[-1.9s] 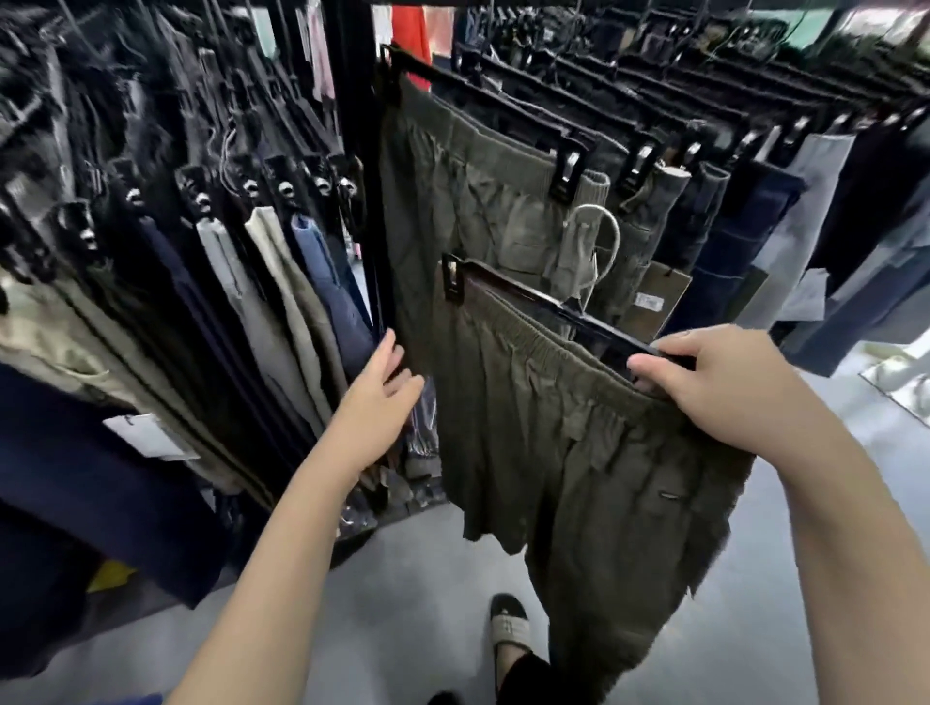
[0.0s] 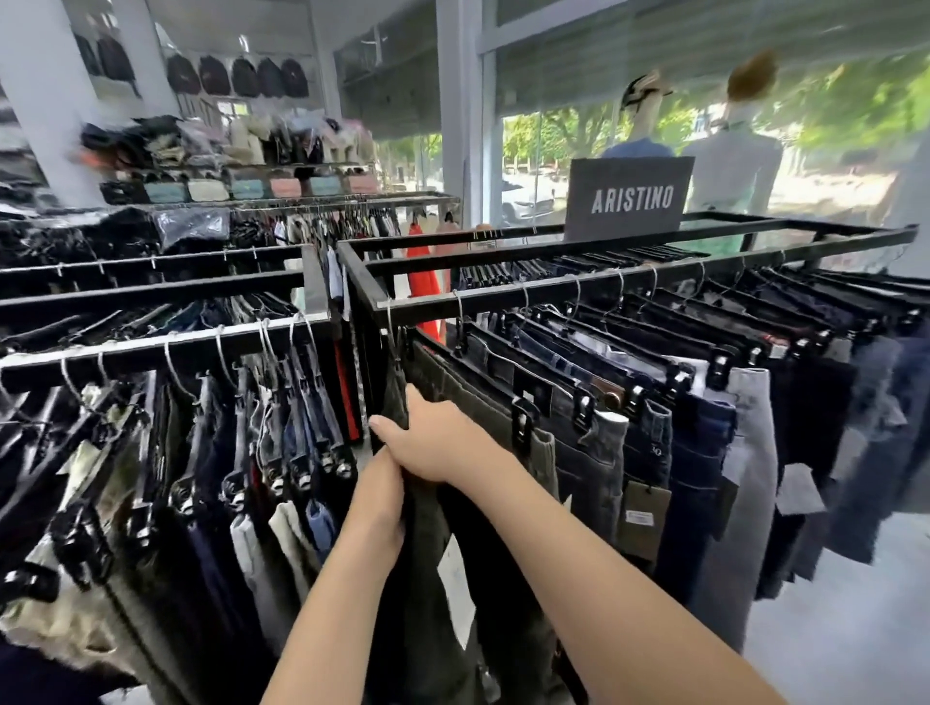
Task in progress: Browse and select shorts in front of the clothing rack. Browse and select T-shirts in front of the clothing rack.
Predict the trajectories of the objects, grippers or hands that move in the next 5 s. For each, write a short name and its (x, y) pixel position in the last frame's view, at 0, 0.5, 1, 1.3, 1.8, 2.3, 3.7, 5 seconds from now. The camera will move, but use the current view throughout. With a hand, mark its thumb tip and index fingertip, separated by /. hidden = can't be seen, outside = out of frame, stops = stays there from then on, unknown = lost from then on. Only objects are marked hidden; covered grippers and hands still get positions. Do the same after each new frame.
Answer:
olive green shorts on clip hanger: (418, 574) (499, 442) hidden hidden hidden hidden hidden hidden
right hand: (374, 415)/(412, 378) (646, 287)/(629, 258) outside outside outside outside outside outside

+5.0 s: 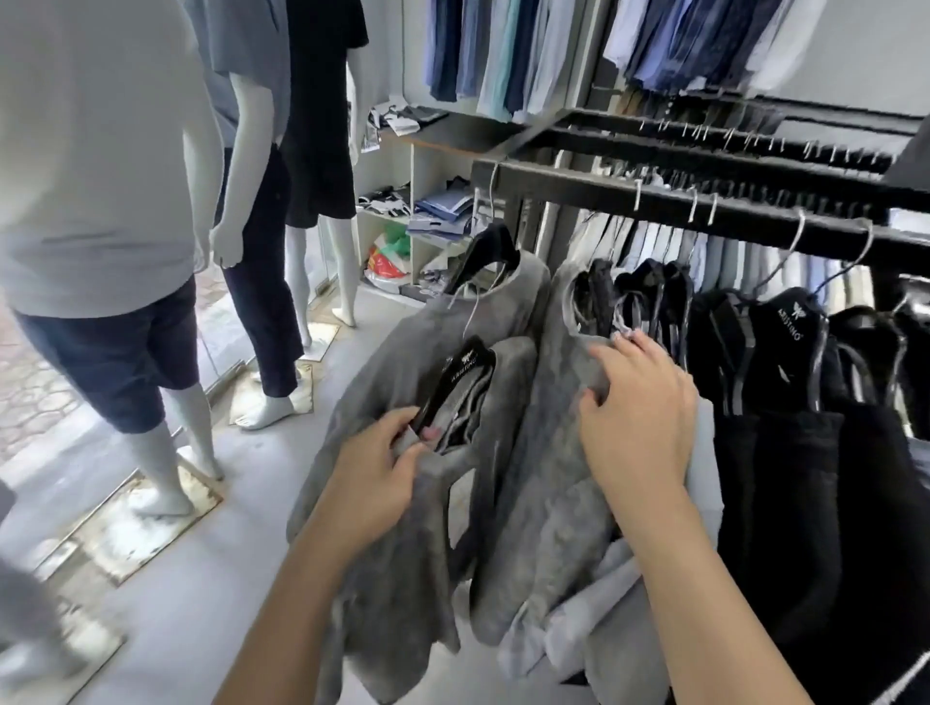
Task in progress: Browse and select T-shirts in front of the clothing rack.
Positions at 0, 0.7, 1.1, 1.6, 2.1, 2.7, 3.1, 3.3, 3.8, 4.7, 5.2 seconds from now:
gray mottled T-shirt with white tag: (421, 531) outside outside outside outside outside (420, 668) (449, 542) (492, 424) (495, 422) (514, 437)
left hand: (420, 437)/(428, 410) outside outside outside outside outside (393, 448)/(414, 446) (450, 350)/(459, 342) (527, 264)/(534, 278) (542, 279)/(543, 279) (578, 291)/(574, 242)
right hand: (593, 390)/(592, 352) (389, 659)/(390, 632) outside outside outside outside/(322, 615) (440, 469)/(434, 387) (473, 371)/(478, 296) (535, 271)/(538, 226) (590, 325)/(580, 291) (624, 335)/(638, 291)

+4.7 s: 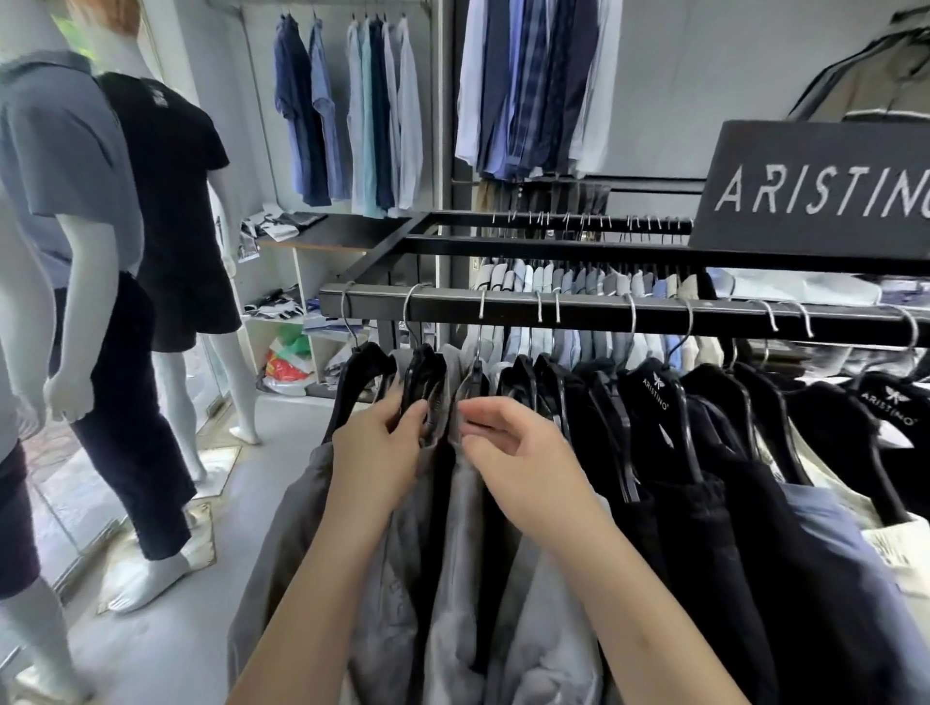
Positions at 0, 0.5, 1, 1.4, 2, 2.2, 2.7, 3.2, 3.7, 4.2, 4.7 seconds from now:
gray mottled T-shirt with black drawstring: (458, 581) (458, 581) (447, 648) (443, 614) outside outside hidden hidden hidden hidden hidden
left hand: (418, 399)/(421, 397) (451, 413)/(435, 364) (424, 476)/(410, 433) (417, 468)/(421, 448) (446, 547)/(438, 522) (451, 651)/(446, 624) outside unknown
right hand: (473, 445)/(455, 410) (510, 446)/(515, 393) (547, 434)/(529, 403) (548, 431)/(531, 393) (520, 457)/(524, 398) (535, 465)/(532, 418) outside unknown

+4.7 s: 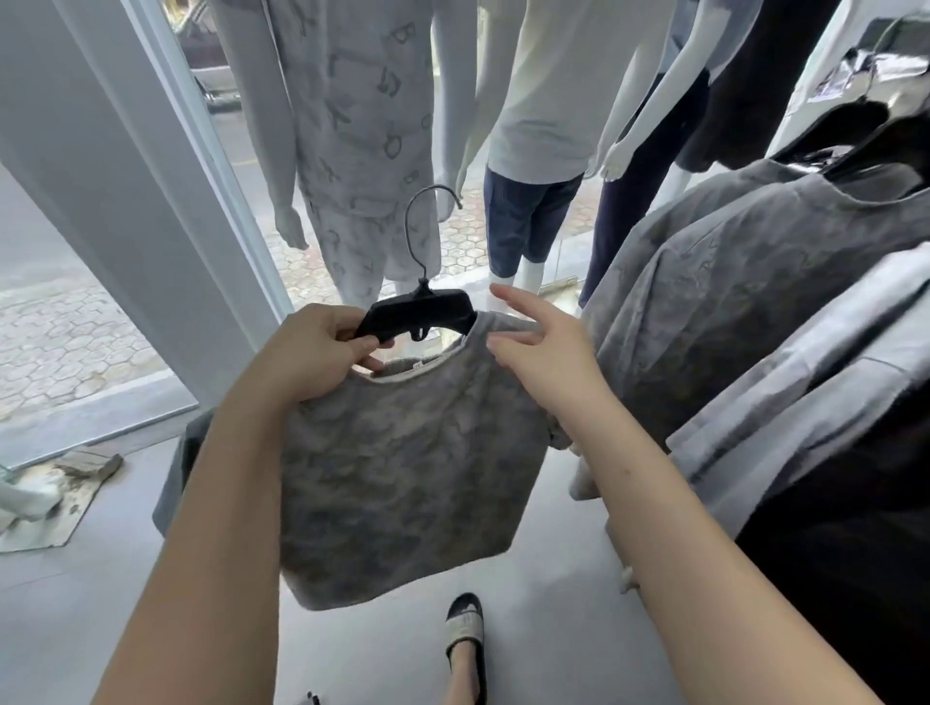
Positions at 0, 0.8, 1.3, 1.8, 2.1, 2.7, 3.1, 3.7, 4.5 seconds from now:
gray mottled T-shirt with black drawstring: (407, 465) (587, 388) (708, 314) (754, 325) (737, 333) (720, 349) (710, 339) stops
light gray printed T-shirt with black collar: (799, 363) (799, 363) (799, 363) (799, 363) (799, 363) (799, 363) (783, 345) (791, 320) (759, 407)
left hand: (370, 343)/(395, 334) (634, 247)/(668, 242) (839, 149)/(854, 154) (874, 206)/(860, 205) (886, 212)/(890, 210) (850, 213)/(874, 190) outside (886, 223)/(884, 225) (870, 299)/(854, 300)
right hand: (497, 340)/(491, 283) (737, 264)/(757, 206) (853, 206)/(880, 177) (901, 200)/(918, 177) outside outside outside outside outside

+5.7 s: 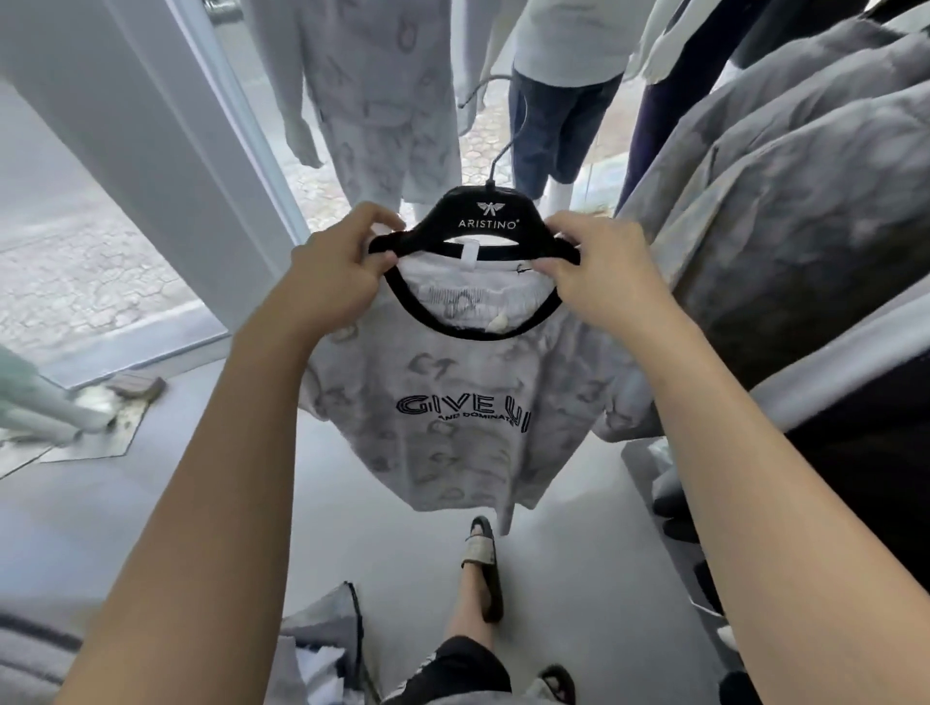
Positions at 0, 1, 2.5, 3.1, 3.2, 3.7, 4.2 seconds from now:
light gray printed T-shirt with black collar: (465, 392) (393, 436) (696, 287) (856, 244) (872, 241) (855, 272) (816, 247)
plain gray T-shirt with black tag: (850, 356) (850, 356) (850, 356) (850, 356) (850, 356) (850, 356) (894, 356)
left hand: (390, 252)/(404, 230) (354, 272)/(377, 287) (819, 39)/(825, 56) outside outside outside outside
right hand: (537, 257)/(532, 241) (424, 306)/(420, 273) outside outside outside outside outside

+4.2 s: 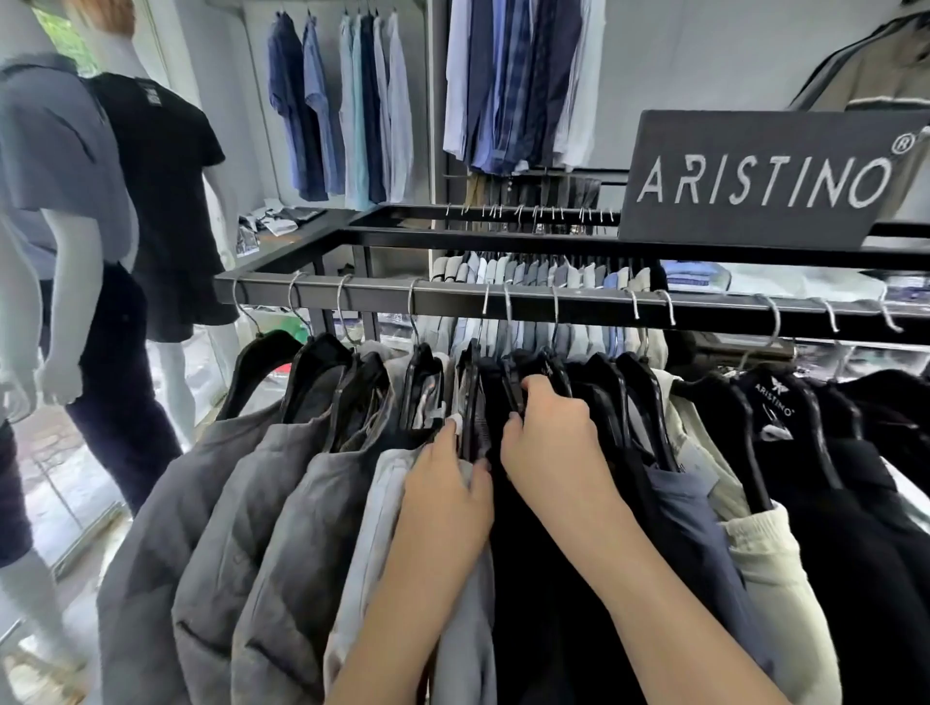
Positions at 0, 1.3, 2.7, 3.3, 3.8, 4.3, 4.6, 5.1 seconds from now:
plain gray T-shirt with black tag: (465, 611) outside outside outside outside outside outside outside
left hand: (476, 449)/(449, 404) (416, 649)/(415, 605) unknown
right hand: (517, 411)/(525, 390) (475, 550)/(453, 480) outside unknown

